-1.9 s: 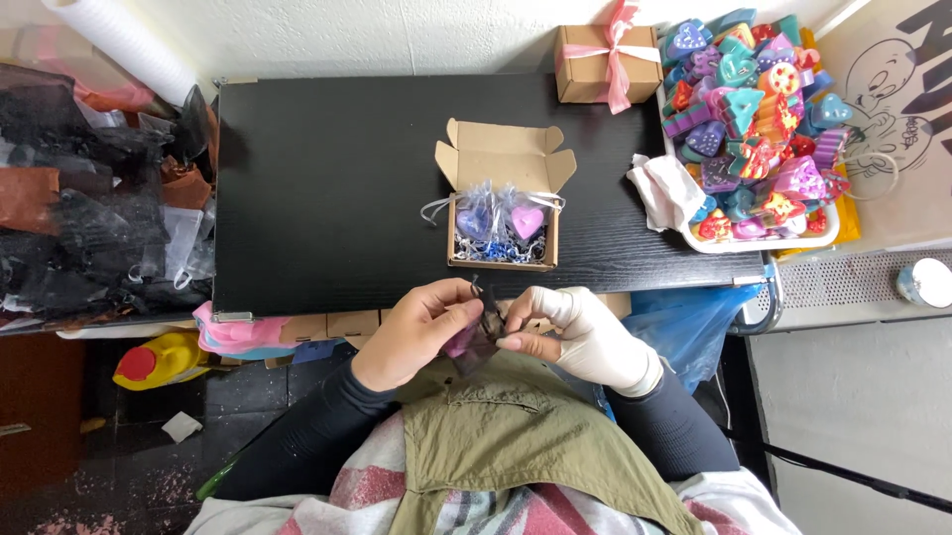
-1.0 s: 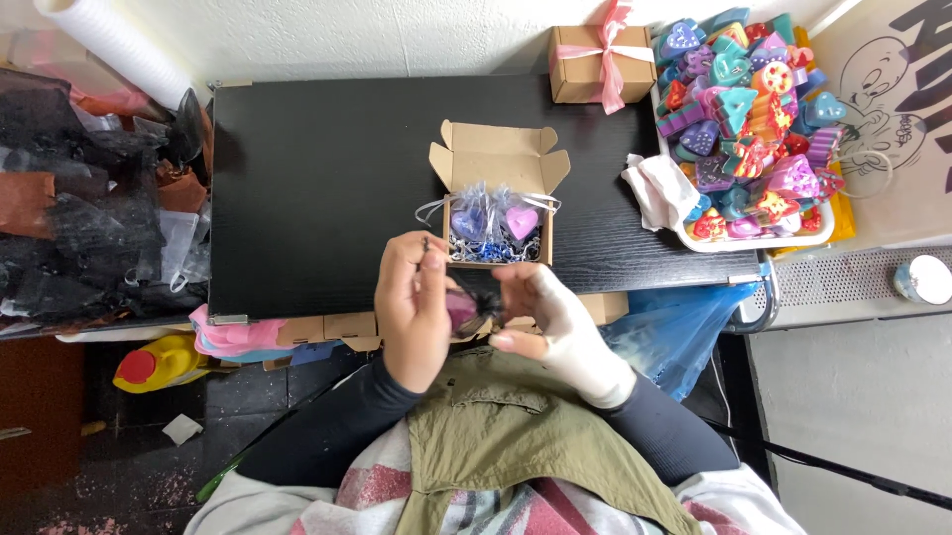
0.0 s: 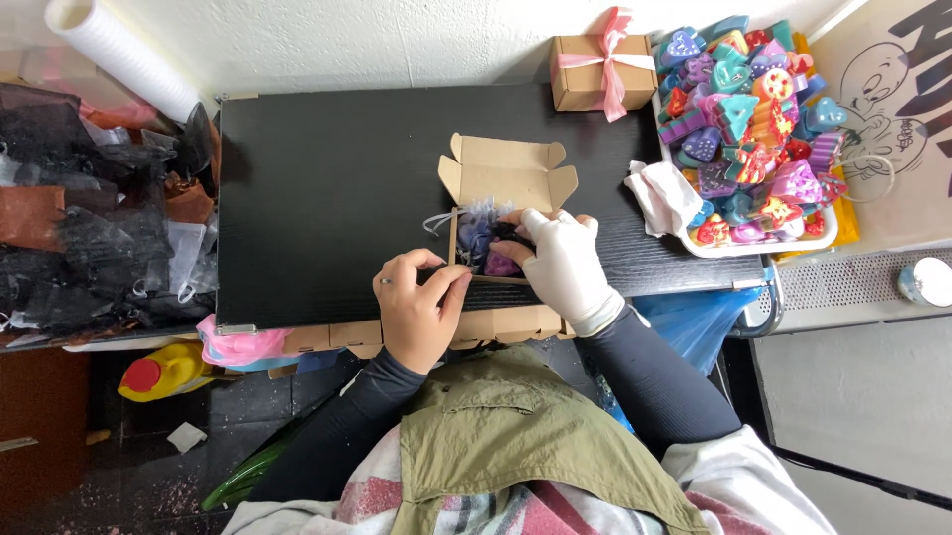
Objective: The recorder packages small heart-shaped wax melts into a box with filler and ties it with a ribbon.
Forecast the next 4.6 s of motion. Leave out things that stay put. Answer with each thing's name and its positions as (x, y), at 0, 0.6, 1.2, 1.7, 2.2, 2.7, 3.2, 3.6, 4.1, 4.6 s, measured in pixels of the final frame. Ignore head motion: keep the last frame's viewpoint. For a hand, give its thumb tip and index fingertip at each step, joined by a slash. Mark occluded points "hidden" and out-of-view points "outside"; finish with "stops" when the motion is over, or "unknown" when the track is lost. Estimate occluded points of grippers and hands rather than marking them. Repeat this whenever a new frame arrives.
small brown cardboard box with hinged lid: (498, 244) (499, 242) (497, 255) (498, 257) (499, 258) (498, 273) (490, 295) (492, 302) (512, 304) (494, 288)
black organza bag with pink wax melt: (504, 257) (502, 249) (499, 261) (497, 264) (499, 268) (492, 274) hidden hidden hidden hidden
left hand: (466, 276)/(462, 272) (453, 263)/(429, 236) (466, 257)/(462, 257) (481, 302)/(464, 276) (480, 310)/(406, 198) (469, 298)/(435, 220) (454, 296)/(447, 255) (463, 328)/(451, 277) (471, 330)/(453, 301) (470, 318)/(435, 237)
right hand: (496, 248)/(505, 224) (504, 249)/(517, 228) (532, 269)/(540, 250) (515, 296)/(516, 277) (587, 202)/(561, 177) (567, 318)/(554, 207) (519, 350)/(550, 255) (523, 349)/(547, 287) (552, 311)/(572, 260) (527, 313)/(572, 221)

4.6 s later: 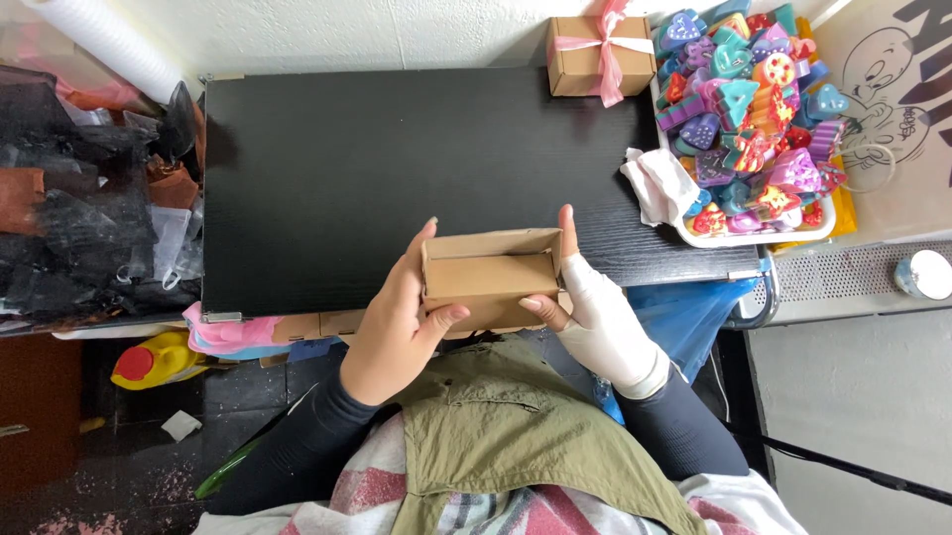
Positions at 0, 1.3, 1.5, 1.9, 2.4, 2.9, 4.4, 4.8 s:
small brown cardboard box with hinged lid: (492, 278) (506, 205) stops
long pink ribbon: hidden (225, 331) (226, 334) (237, 336) (299, 330) (433, 338) (376, 348) (369, 319)
left hand: (468, 309)/(432, 226) (227, 345)/(201, 339) (250, 337)/(218, 335) (264, 342)/(250, 349) (426, 364)/(414, 354) (405, 328)/(408, 300) (152, 434)/(140, 438) (190, 328)/(185, 322)
right hand: (526, 304)/(573, 210) (495, 245)/(502, 220) (495, 245)/(501, 221) (493, 248)/(500, 222) (446, 346)/(431, 292) (497, 356)/(505, 341) (888, 197)/(855, 214) (584, 233)/(581, 252)

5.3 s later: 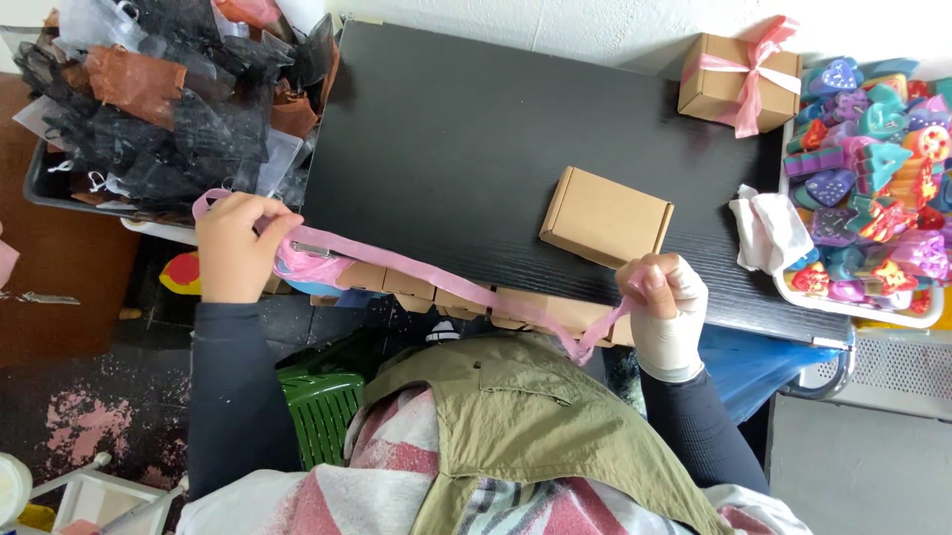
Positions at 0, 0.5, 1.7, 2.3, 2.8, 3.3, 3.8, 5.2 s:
small brown cardboard box with hinged lid: (605, 220) (605, 220) (605, 220) (605, 220) (606, 216) (568, 230) (575, 220) (537, 241)
long pink ribbon: (454, 284) (450, 276) (565, 285) (585, 280) (397, 328) (535, 331) (570, 309) (657, 264)
left hand: (298, 219)/(284, 214) (259, 195)/(255, 196) (571, 322)/(582, 282) (472, 281)/(466, 298) (295, 258)/(313, 276) (503, 320)/(477, 302) (526, 267)/(543, 265) (541, 233)/(502, 176)
right hand: (653, 272)/(644, 287) (643, 276)/(633, 287) (589, 276)/(581, 283) (734, 280)/(725, 286) (620, 280)/(646, 191) (588, 290)/(616, 208) (586, 285)/(633, 216) (746, 282)/(750, 254)

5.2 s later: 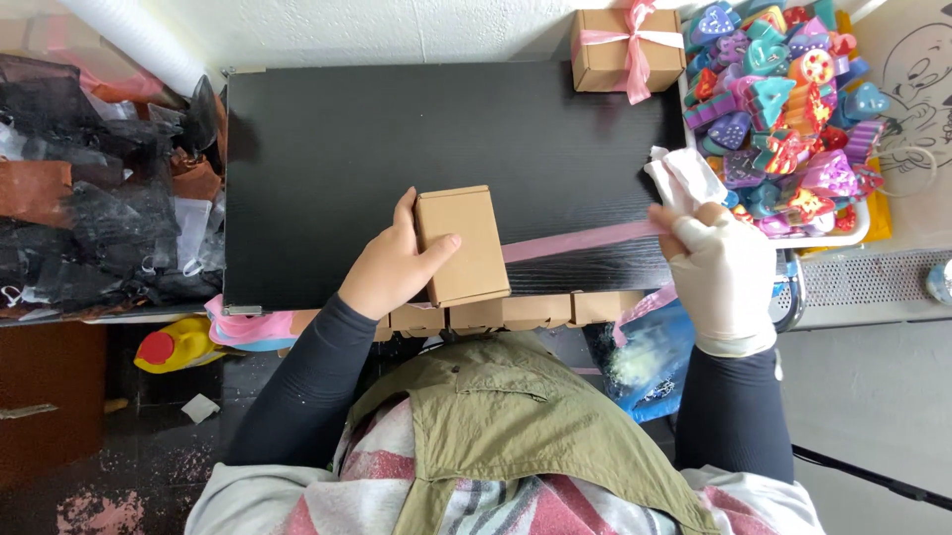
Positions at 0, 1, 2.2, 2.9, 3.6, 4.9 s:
small brown cardboard box with hinged lid: (461, 245) (455, 220) (483, 251) (507, 247) (516, 257) (537, 281)
long pink ribbon: (573, 241) (555, 288) (595, 269) (472, 282) (513, 265) (551, 291)
left hand: (456, 238)/(411, 191) (558, 330)/(574, 219) (516, 326)/(527, 233) (541, 252)/(540, 190) (495, 259)/(503, 219) (448, 306)/(462, 305)
right hand: (659, 237)/(654, 210) (522, 258)/(514, 232) (710, 270)/(702, 285) (529, 230)/(535, 240) (551, 228)/(546, 219) (595, 282)/(579, 295)

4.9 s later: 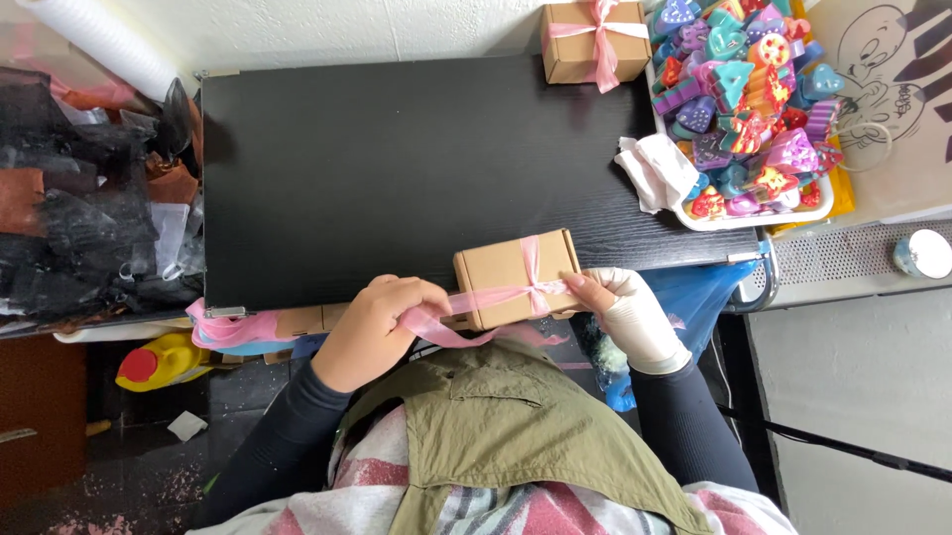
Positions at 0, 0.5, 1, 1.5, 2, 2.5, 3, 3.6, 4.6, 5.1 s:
small brown cardboard box with hinged lid: (518, 278) (560, 234) (542, 237) (490, 282) (482, 259) (480, 250) (475, 248) (476, 250) (497, 258) (500, 242)
long pink ribbon: (531, 287) (530, 250) (534, 248) (496, 301) (491, 271) (485, 258) (490, 249) (482, 254) (500, 250) (503, 235)
left hand: (428, 306)/(443, 304) (468, 326)/(478, 326) (479, 326)/(496, 299) (469, 294)/(450, 245) (465, 262)/(420, 209) (465, 248)/(412, 199) (515, 316)/(521, 287) (389, 195)/(381, 194) (495, 259)/(487, 256) (494, 246)/(488, 243)
right hand: (575, 276)/(560, 290) (575, 268)/(534, 248) (597, 265)/(565, 262) (541, 305)/(566, 315) (530, 247)/(557, 269) (527, 225)/(545, 252) (520, 224)/(527, 248) (523, 224)/(522, 252) (507, 204)/(537, 195) (502, 279)/(511, 245)

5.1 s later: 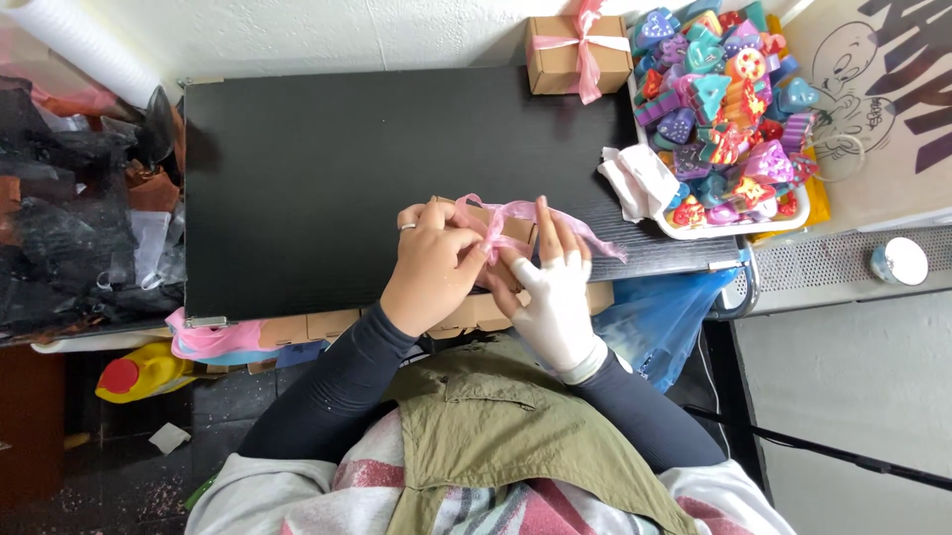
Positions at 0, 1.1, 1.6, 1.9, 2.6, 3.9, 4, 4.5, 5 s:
small brown cardboard box with hinged lid: (491, 245) (486, 258) (488, 262) (499, 268) (489, 280) (506, 265) (506, 265) (493, 257) (502, 272)
long pink ribbon: (494, 238) (471, 263) (481, 264) (490, 266) (478, 283) (511, 276) (516, 273) (493, 271) (506, 281)
left hand: (485, 248)/(479, 246) (468, 292)/(467, 203) (437, 282)/(408, 286) (431, 277)/(405, 289) (453, 302)/(485, 295) (501, 280)/(514, 244) (506, 281)/(523, 244) (482, 264)/(498, 249) (505, 283)/(514, 277)
right hand: (493, 282)/(502, 248) (505, 292)/(540, 262) (518, 266)/(541, 263) (536, 257)/(558, 266) (526, 283)/(495, 277) (543, 254)/(567, 253) (547, 241)/(556, 253) (495, 319)/(516, 313) (513, 274)/(533, 267)

